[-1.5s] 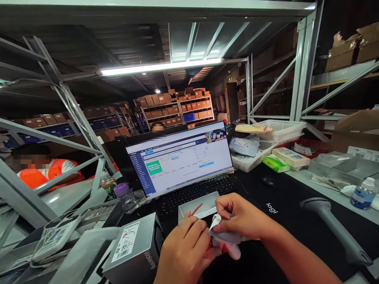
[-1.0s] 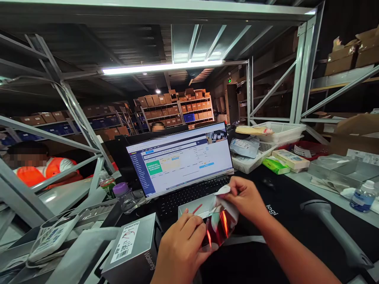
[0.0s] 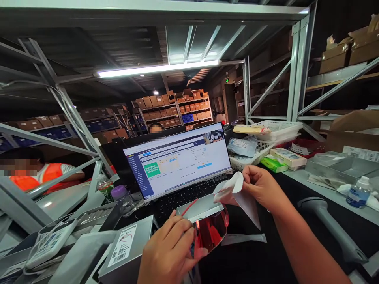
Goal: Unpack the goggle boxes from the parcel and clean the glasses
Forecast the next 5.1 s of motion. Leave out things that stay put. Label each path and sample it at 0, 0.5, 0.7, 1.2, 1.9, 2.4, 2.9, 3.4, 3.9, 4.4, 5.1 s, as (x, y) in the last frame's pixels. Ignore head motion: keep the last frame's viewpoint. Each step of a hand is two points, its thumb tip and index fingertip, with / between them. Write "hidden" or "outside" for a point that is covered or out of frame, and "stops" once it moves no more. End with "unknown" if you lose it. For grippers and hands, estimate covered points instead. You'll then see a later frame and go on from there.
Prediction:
red sports sunglasses: (210, 228) (217, 252) (217, 246) (206, 224) (211, 231) (210, 248) (220, 249) (215, 233) (201, 211) (188, 232) (197, 222)
light grey cleaning cloth: (238, 196) (216, 232) (217, 228) (236, 188) (229, 227) (222, 248) (239, 252) (234, 229) (218, 190) (198, 206) (212, 230)
left hand: (205, 243)/(197, 238) (214, 242)/(212, 239) (215, 241)/(212, 236) (194, 234)/(188, 238) (213, 245)/(202, 235) (214, 243)/(210, 243) (218, 250)/(213, 250) (211, 237)/(206, 238) (192, 222)/(191, 222) (188, 225)/(189, 223) (198, 225)/(197, 226)
right hand: (234, 183)/(250, 184) (222, 231)/(221, 230) (217, 226)/(223, 221) (234, 178)/(247, 178) (224, 233)/(231, 217) (218, 238)/(227, 232) (233, 247)/(242, 232) (232, 214)/(240, 204) (227, 201)/(216, 195) (203, 234)/(190, 226) (211, 218)/(199, 208)

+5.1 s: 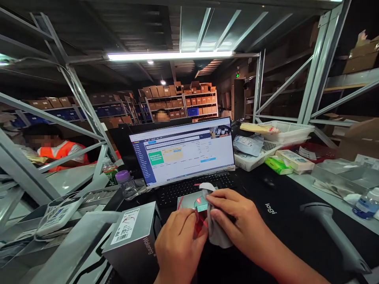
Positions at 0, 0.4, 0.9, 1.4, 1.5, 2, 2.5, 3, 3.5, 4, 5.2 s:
red sports sunglasses: (201, 214) (195, 220) (190, 224) (200, 211) (191, 223) (201, 216) (206, 198) (200, 214) (210, 204) (208, 216) (225, 228)
light grey cleaning cloth: (216, 222) (205, 218) (196, 198) (208, 194) (195, 202) (207, 194) (195, 210) (214, 201) (190, 217) (216, 189) (241, 238)
left hand: (200, 216)/(199, 217) (195, 216)/(195, 212) (190, 220)/(194, 217) (196, 218)/(197, 216) (192, 219)/(196, 217) (198, 221)/(199, 219) (192, 224)/(195, 219) (200, 224)/(195, 222) (193, 226)/(193, 218) (206, 225)/(203, 225) (230, 250)/(216, 223)
right hand: (216, 211)/(204, 200) (206, 211)/(195, 202) (211, 218)/(193, 206) (212, 214)/(194, 203) (210, 219)/(192, 209) (209, 212)/(195, 205) (206, 226)/(190, 216) (218, 226)/(203, 217) (210, 241)/(191, 230) (226, 199)/(214, 192) (227, 221)/(220, 218)

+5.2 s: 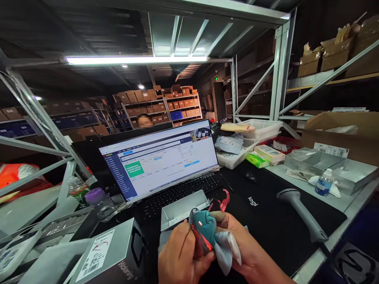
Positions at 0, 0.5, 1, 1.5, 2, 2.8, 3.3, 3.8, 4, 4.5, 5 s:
red sports sunglasses: (205, 232) (212, 229) (205, 231) (201, 225) (203, 230) (202, 225) (198, 218) (204, 218) (201, 211) (207, 202) (199, 204)
light grey cleaning cloth: (219, 239) (227, 213) (207, 233) (217, 230) (208, 249) (229, 209) (217, 244) (221, 239) (214, 229) (213, 227) (198, 243)
right hand: (205, 226)/(200, 224) (224, 198)/(217, 214) (207, 246)/(196, 252) (219, 226)/(211, 223) (205, 255)/(202, 268) (230, 205)/(238, 211) (219, 254)/(214, 241) (222, 218)/(236, 228) (219, 206)/(227, 218) (219, 206)/(230, 218) (200, 240)/(213, 246)

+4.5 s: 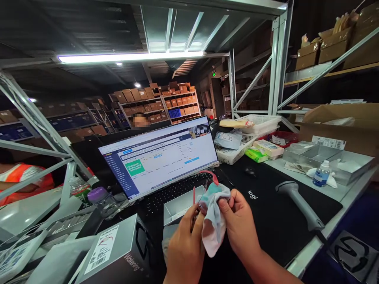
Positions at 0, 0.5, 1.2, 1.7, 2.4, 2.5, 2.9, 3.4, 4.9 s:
red sports sunglasses: (207, 196) (200, 198) (201, 200) (199, 196) (186, 222) (184, 215) (182, 215) (177, 218) (198, 228)
light grey cleaning cloth: (214, 219) (200, 235) (202, 239) (221, 219) (213, 198) (221, 176) (197, 198) (191, 205) (199, 239)
left hand: (198, 224)/(203, 210) (193, 230)/(195, 210) (194, 237)/(198, 212) (174, 223)/(174, 200) (162, 233)/(173, 209) (159, 231)/(169, 207) (163, 224)/(167, 207) (165, 225)/(170, 210) (182, 232)/(188, 216)
right hand: (219, 199)/(230, 209) (202, 231)/(214, 237) (200, 230)/(217, 243) (215, 207)/(229, 206) (215, 189)/(220, 187) (221, 173)/(223, 169) (204, 201)/(191, 191) (193, 216)/(179, 208) (203, 239)/(192, 218)

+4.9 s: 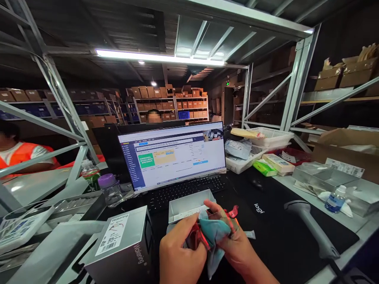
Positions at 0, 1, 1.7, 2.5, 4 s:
red sports sunglasses: (212, 229) (219, 225) (216, 230) (217, 229) (237, 210)
light grey cleaning cloth: (213, 241) (218, 235) (233, 245) (249, 204) (258, 206)
small blue spray bottle: (336, 200) (336, 200) (336, 200) (336, 200) (354, 197)
left hand: (195, 230)/(203, 215) (199, 230)/(204, 216) (195, 229)/(203, 213) (196, 224)/(203, 212) (244, 220)/(245, 221)
right hand: (219, 241)/(205, 218) (219, 224)/(214, 219) (227, 228)/(224, 226) (248, 212)/(242, 205) (343, 194)/(353, 186)

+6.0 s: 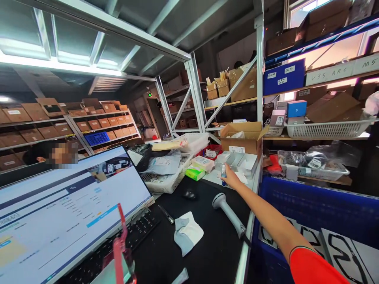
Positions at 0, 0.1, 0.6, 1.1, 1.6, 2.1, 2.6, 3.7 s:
white tissue: (236, 178) (236, 178) (236, 178) (247, 176) outside outside outside outside
right hand: (219, 174)/(221, 167) (222, 174)/(223, 166) (235, 177)/(237, 172) (245, 180)/(242, 177) outside outside outside outside

